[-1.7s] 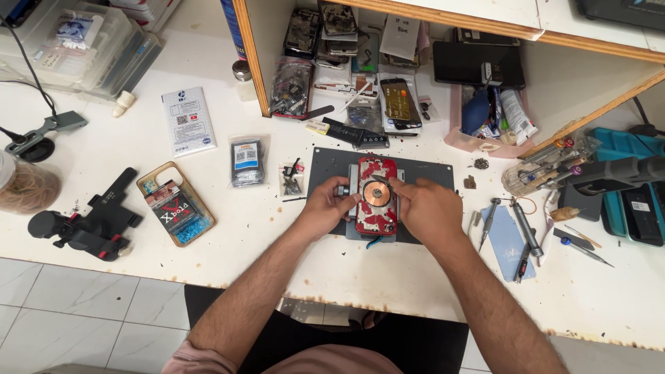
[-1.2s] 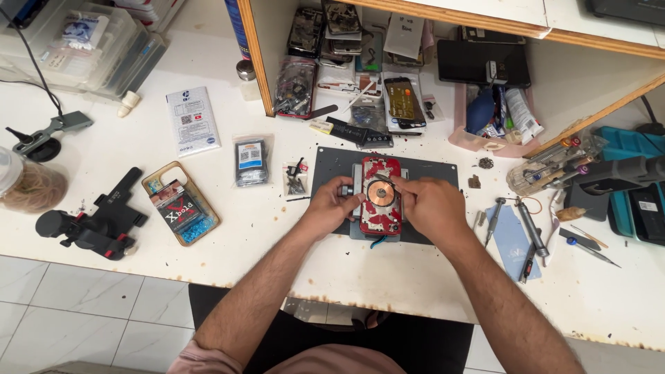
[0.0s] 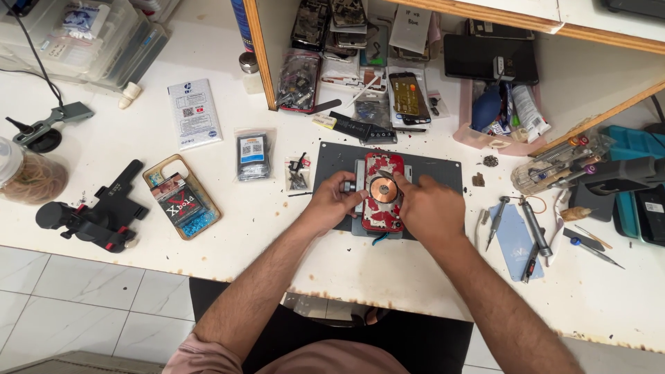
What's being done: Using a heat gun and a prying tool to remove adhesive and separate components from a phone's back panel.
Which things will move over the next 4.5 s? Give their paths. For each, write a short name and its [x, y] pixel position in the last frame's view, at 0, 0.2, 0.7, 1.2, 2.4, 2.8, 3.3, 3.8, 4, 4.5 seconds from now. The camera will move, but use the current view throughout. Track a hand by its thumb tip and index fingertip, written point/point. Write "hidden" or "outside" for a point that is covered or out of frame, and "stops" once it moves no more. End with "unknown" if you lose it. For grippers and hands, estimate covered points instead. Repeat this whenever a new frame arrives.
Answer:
metal scraper blade tool: [398, 183] [397, 182] [397, 184] [403, 183] [398, 184] [398, 182] [394, 183] [393, 183] [396, 184] [443, 198]
left hand: [365, 193]/[360, 180] [365, 193]/[360, 180] [365, 193]/[360, 180] [367, 192]/[361, 180] [366, 193]/[361, 182] [366, 192]/[359, 181] [365, 192]/[360, 182] [365, 192]/[359, 180] [365, 191]/[359, 178] [341, 174]/[345, 167]
right hand: [410, 193]/[399, 179] [411, 194]/[398, 182] [414, 192]/[397, 180] [406, 184]/[400, 174] [413, 192]/[396, 179] [407, 191]/[395, 178] [410, 195]/[394, 181] [410, 197]/[394, 182] [411, 195]/[398, 185] [444, 203]/[441, 191]

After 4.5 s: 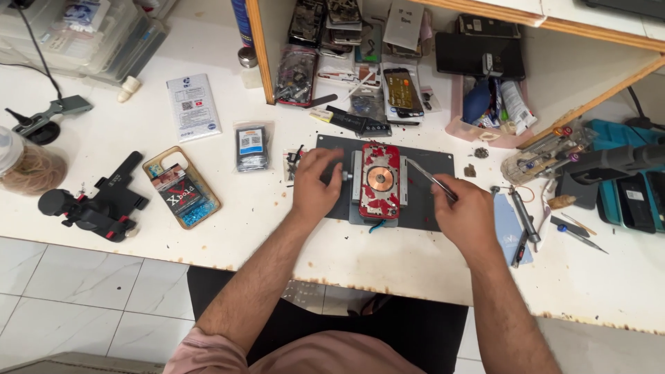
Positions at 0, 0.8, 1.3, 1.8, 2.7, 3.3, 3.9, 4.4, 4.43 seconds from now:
red phone clamped in a metal repair holder: [379, 182] [379, 182] [379, 182] [379, 182] [379, 182] [378, 182] [379, 183] [371, 206] [370, 206]
metal scraper blade tool: [436, 183] [439, 210] [449, 219] [456, 227] stops
white toothbrush: [471, 217] [471, 217] [471, 217] [471, 217] [471, 217] [476, 199] [422, 183] [412, 229] [412, 229]
left hand: [338, 162]/[342, 155] [341, 166]/[342, 166] [340, 166]/[343, 164] [335, 162]/[337, 160] [339, 166]/[339, 165] [348, 176]/[339, 174] [352, 172]/[353, 179] stops
right hand: [437, 189]/[434, 178] [443, 220]/[442, 213] [453, 232]/[453, 227] outside [472, 239]/[475, 234] [476, 215]/[472, 208] [404, 190]/[403, 191] [383, 230]/[382, 226] [386, 231]/[382, 228]

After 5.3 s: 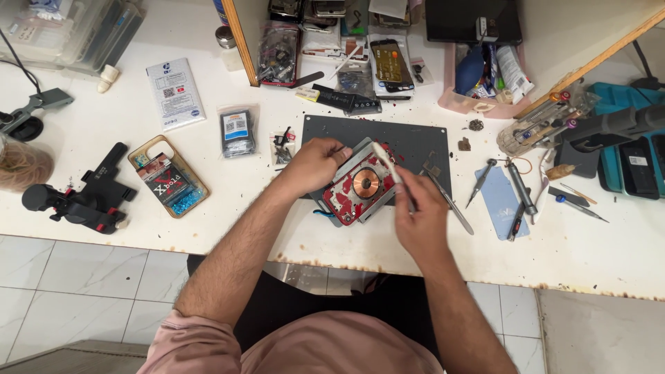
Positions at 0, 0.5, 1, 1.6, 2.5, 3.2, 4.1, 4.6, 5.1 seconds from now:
white toothbrush: [394, 173] [411, 195] [415, 204] [413, 202] [397, 216] [408, 206] [416, 195] [416, 199] [404, 182]
right hand: [397, 188]/[392, 170] [417, 213]/[416, 195] [423, 219]/[418, 199] [419, 220]/[417, 202] [406, 232]/[399, 214] [414, 223]/[409, 204] [422, 211]/[417, 193] [425, 216]/[419, 200] [412, 197]/[405, 182]

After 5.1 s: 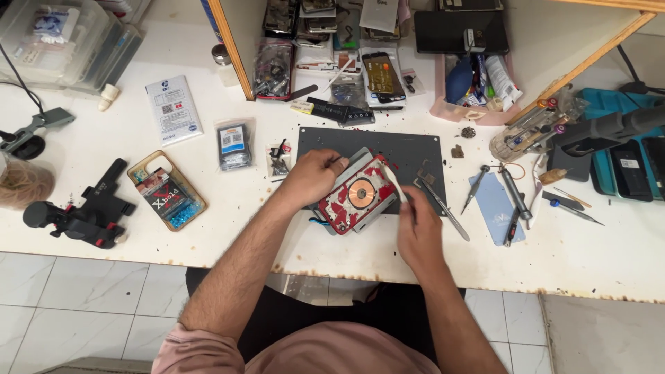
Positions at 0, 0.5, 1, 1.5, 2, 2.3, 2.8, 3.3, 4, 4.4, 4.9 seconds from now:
white toothbrush: [399, 191] [396, 197] [392, 201] [376, 193] [395, 209] [407, 214] [395, 206] [397, 205] [404, 214] [397, 215] [392, 217]
right hand: [407, 205]/[399, 191] [400, 213]/[395, 195] [397, 215]/[392, 198] [383, 208]/[378, 191] [399, 227]/[395, 210] [414, 233]/[409, 217] [398, 224]/[393, 207] [399, 223]/[397, 208] [410, 232]/[406, 217] [402, 233]/[396, 219] [398, 233]/[393, 221]

